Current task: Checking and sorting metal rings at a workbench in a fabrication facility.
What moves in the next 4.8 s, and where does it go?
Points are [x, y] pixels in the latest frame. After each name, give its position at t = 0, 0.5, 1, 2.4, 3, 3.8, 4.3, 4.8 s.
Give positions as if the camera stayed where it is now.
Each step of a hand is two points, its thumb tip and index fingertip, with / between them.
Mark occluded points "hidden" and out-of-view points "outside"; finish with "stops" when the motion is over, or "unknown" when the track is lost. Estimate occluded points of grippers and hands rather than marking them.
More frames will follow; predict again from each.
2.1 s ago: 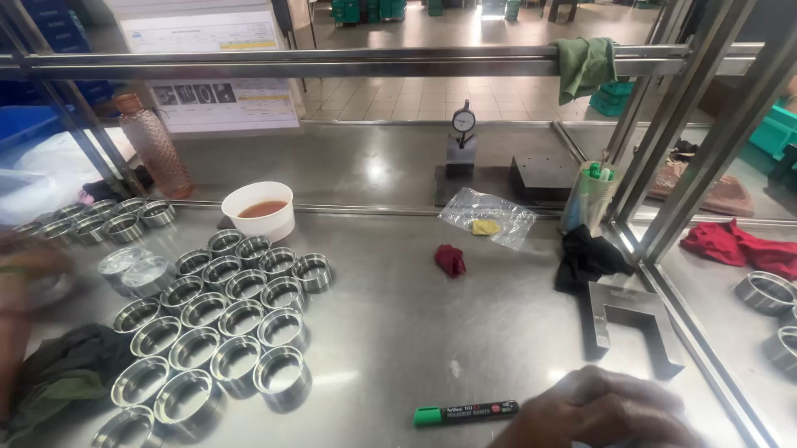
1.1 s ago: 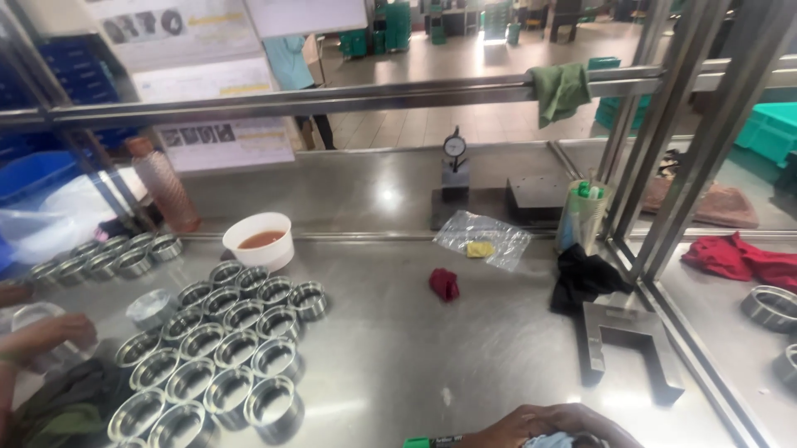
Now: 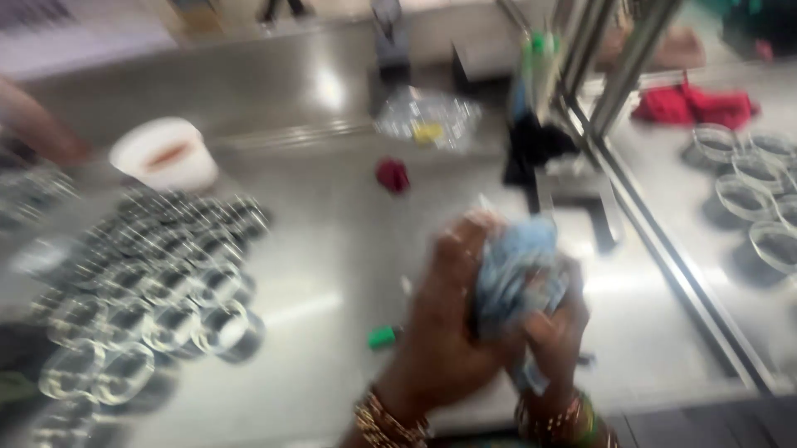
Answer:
light blue cloth: [519, 280] [614, 310] [565, 312] [541, 279] [528, 289] [505, 306] [299, 247] [294, 240]
green-capped marker: [396, 335] [413, 327] [423, 358] [525, 126] [520, 146] stops
black marker: hidden [519, 342] [481, 379] [550, 148] [572, 148] stops
left hand: [531, 313]/[495, 222] [416, 354]/[403, 306] [445, 353]/[419, 363] [522, 89]/[512, 104] [444, 221]/[430, 215] [425, 261]/[419, 255] [340, 266]/[346, 285] [341, 259]/[350, 265]
right hand: [531, 303]/[536, 261] [614, 319]/[643, 287] [491, 377]/[506, 321] [498, 293]/[502, 279] unknown

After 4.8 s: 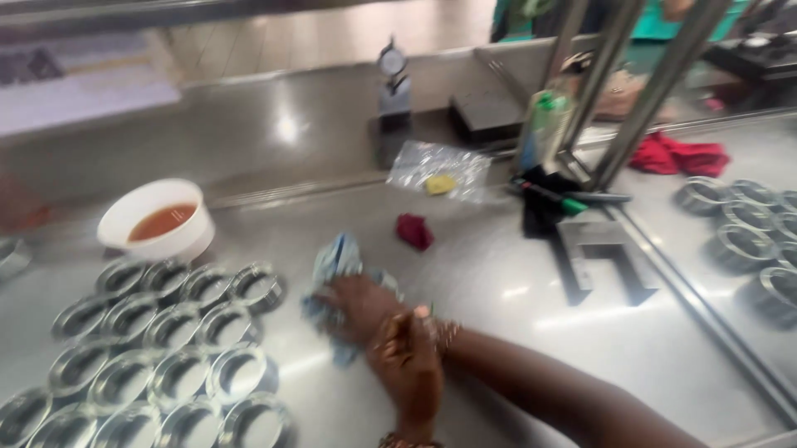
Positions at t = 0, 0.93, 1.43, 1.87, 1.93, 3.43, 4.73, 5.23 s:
light blue cloth: [342, 292] hidden hidden hidden hidden [519, 212] [521, 221] [521, 221]
shiny metal ring: [778, 289] [778, 289] [778, 289] [791, 293] [786, 295] [608, 270] [450, 292] [451, 290]
shiny metal ring: outside outside outside outside outside outside [603, 286] [600, 279]
right hand: [321, 329]/[317, 295] outside [786, 244]/[774, 235] [757, 312]/[777, 288] [751, 314]/[764, 299] [609, 295]/[605, 285] [597, 309]/[599, 313] [693, 252]/[713, 233]

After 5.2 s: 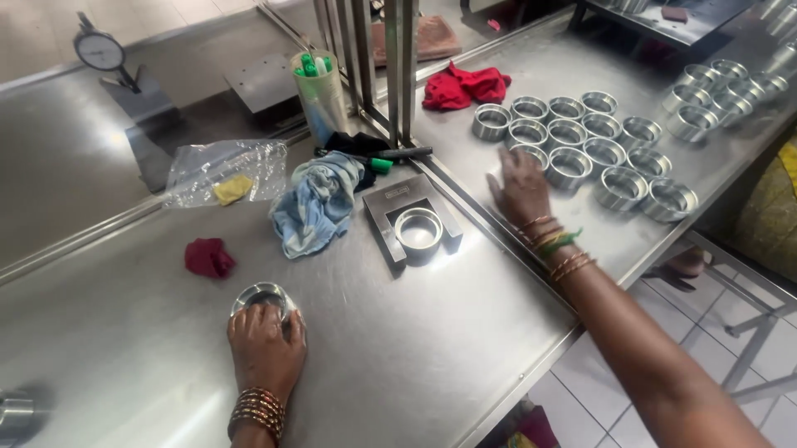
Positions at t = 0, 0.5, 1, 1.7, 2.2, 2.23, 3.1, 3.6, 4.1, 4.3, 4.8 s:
shiny metal ring: [261, 307] [262, 298] [262, 298] [239, 324] [202, 354] [198, 357] [181, 353] stops
shiny metal ring: [418, 231] [423, 226] [410, 285] [298, 285] [275, 317] [270, 319] [250, 314] stops
shiny metal ring: [528, 162] [557, 214] [536, 227] [425, 235] [410, 299] [400, 302] [290, 278] stops
shiny metal ring: [528, 133] [528, 133] [528, 133] [528, 133] [528, 133] [528, 133] [536, 133] [531, 177] [451, 262] [429, 239] [436, 256]
left hand: [295, 312]/[276, 309] [436, 279]/[417, 233] [426, 318]/[417, 298] [322, 299]/[289, 295] [292, 348]/[259, 333] [290, 347]/[255, 335] [282, 333]/[243, 326] [286, 327]/[246, 327] [280, 332]/[238, 324] stops
right hand: [485, 180]/[497, 156] [540, 235]/[545, 224] [529, 253]/[532, 250] [416, 270]/[416, 274] [401, 332]/[406, 328] [392, 336]/[397, 333] [482, 170]/[494, 141] [519, 192]/[520, 192] [455, 294]/[455, 290] [427, 270]/[430, 270] [428, 286]/[426, 287]

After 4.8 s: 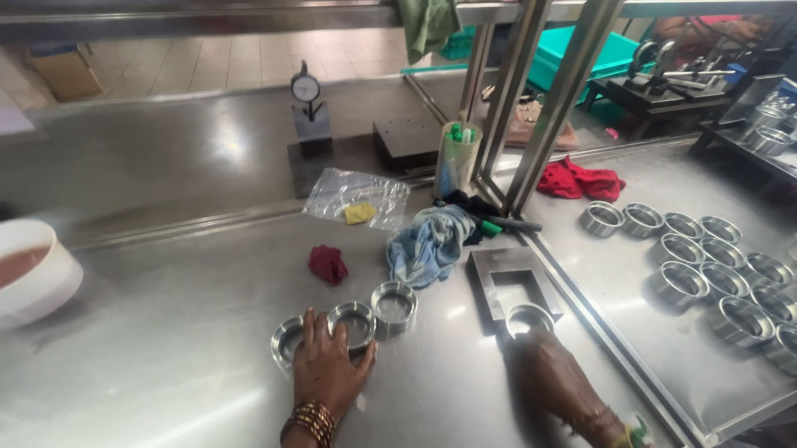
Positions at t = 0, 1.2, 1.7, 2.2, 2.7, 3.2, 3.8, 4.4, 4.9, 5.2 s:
shiny metal ring: [294, 342] [294, 342] [294, 342] [294, 342] [294, 342] [294, 342] [294, 342] [294, 342] [295, 346] [270, 336]
shiny metal ring: [351, 326] [341, 320] [349, 324] [345, 322] [345, 322] [345, 322] [345, 322] [345, 322] [350, 332] [324, 320]
shiny metal ring: [394, 305] [394, 305] [394, 305] [394, 305] [394, 305] [394, 305] [394, 305] [394, 305] [395, 308] [372, 300]
shiny metal ring: [529, 324] [433, 288] [433, 288] [433, 288] [433, 288] [433, 288] [433, 288] [433, 288] [441, 295] [419, 289]
shiny metal ring: [681, 283] [683, 274] [542, 318] [532, 289] [527, 327] [362, 397] [323, 388] [322, 398] [305, 408] [279, 391]
shiny metal ring: [741, 320] [741, 320] [741, 320] [741, 320] [727, 319] [535, 335] [523, 304] [382, 368] [373, 379] [348, 364]
left hand: [373, 343]/[341, 326] [366, 341]/[335, 333] [375, 346]/[340, 334] [495, 345]/[480, 298] [543, 372]/[527, 354] [384, 435]/[358, 409] [350, 416]/[322, 415] [353, 422]/[319, 358] [400, 409]/[361, 341] [371, 396]/[344, 326]
right hand: [517, 350]/[513, 350] [655, 295]/[662, 285] [538, 348]/[531, 349] [523, 318]/[519, 311] [693, 330]/[709, 326] [534, 369]/[532, 363] [514, 336]/[517, 334] [388, 401]/[384, 377] [390, 348]/[400, 307] [365, 339]/[380, 299]

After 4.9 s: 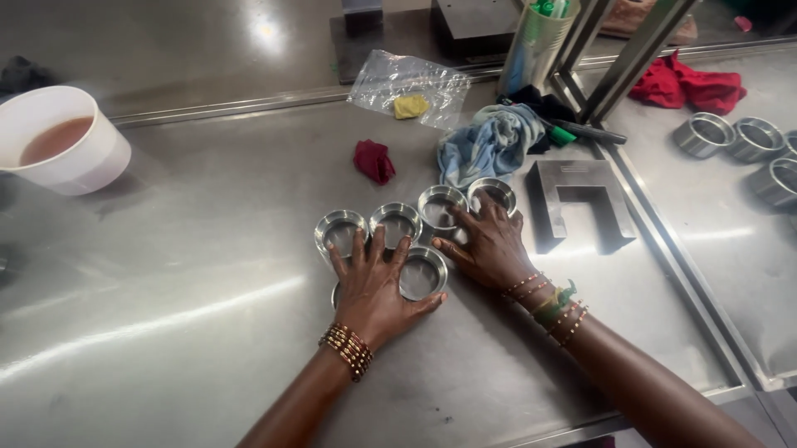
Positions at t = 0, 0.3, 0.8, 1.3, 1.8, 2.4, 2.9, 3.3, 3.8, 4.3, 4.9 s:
shiny metal ring: [341, 235] [316, 223] [274, 179] [263, 179] [253, 181] [274, 180] stops
shiny metal ring: [396, 227] [369, 213] [325, 171] [318, 171] [303, 174] [322, 174] stops
shiny metal ring: [442, 208] [418, 198] [372, 159] stops
shiny metal ring: [492, 198] [468, 190] [420, 153] [415, 157] stops
shiny metal ring: [354, 291] [327, 273] hidden hidden hidden hidden [283, 230] stops
shiny metal ring: [420, 273] [394, 256] [342, 211] [331, 214] [317, 217] [332, 217] stops
shiny metal ring: outside outside outside outside [758, 205] [585, 212] [587, 206] [528, 265] [391, 205] [380, 210] [380, 210]
shiny metal ring: hidden hidden hidden outside outside outside outside [729, 258] [623, 224] [619, 228] [432, 199]
shiny metal ring: hidden hidden hidden hidden outside outside outside outside outside [786, 197] [629, 268]
left hand: [444, 302]/[407, 236] [414, 288]/[389, 220] [356, 242]/[338, 181] [329, 242]/[319, 181] [296, 238]/[318, 210] [346, 233]/[328, 168] [613, 263]/[596, 216] [530, 296]/[525, 288] [428, 236]/[418, 212] [585, 273]/[573, 250] [435, 223]/[430, 211]
right hand: [435, 246]/[447, 207] [409, 235]/[425, 198] [369, 185]/[380, 165] [604, 186]/[635, 147] [728, 216]/[733, 217] [565, 240]/[564, 243] [717, 241]/[739, 221] [687, 289]/[683, 281] [566, 250]/[568, 253] [701, 213]/[727, 193] [590, 294]/[583, 286]

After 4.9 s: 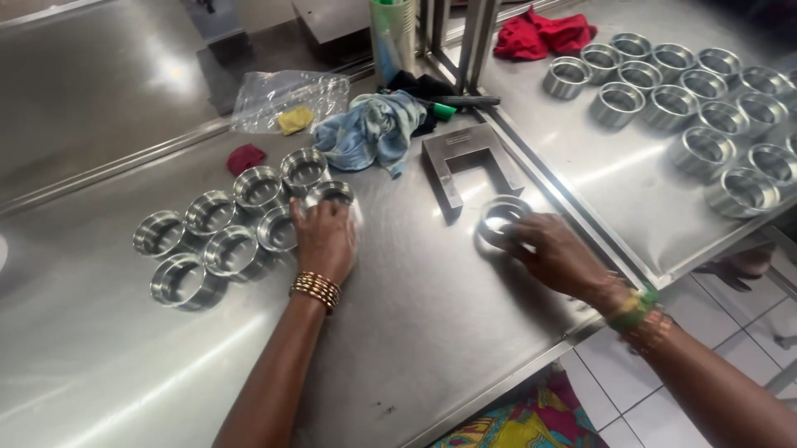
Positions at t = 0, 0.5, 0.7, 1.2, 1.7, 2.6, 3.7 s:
shiny metal ring: [504, 220] [483, 171] [485, 184] [372, 293] [202, 321] stops
shiny metal ring: [743, 192] [743, 192] [743, 192] [546, 235] [483, 180] [467, 193] [249, 311]
shiny metal ring: [704, 149] [704, 149] [704, 149] [704, 149] [704, 149] [599, 161] [475, 193]
left hand: [354, 222]/[348, 211] [478, 199]/[467, 174] [518, 221]/[492, 186] [401, 318]/[388, 292] [251, 329]/[226, 304] [502, 218]/[486, 205] [306, 315]/[279, 319]
right hand: [506, 248]/[500, 243] [502, 197]/[489, 187] [643, 189]/[654, 194] [551, 253]/[547, 247] [475, 212]/[482, 212] [592, 172]/[601, 173] [468, 221]/[477, 221]

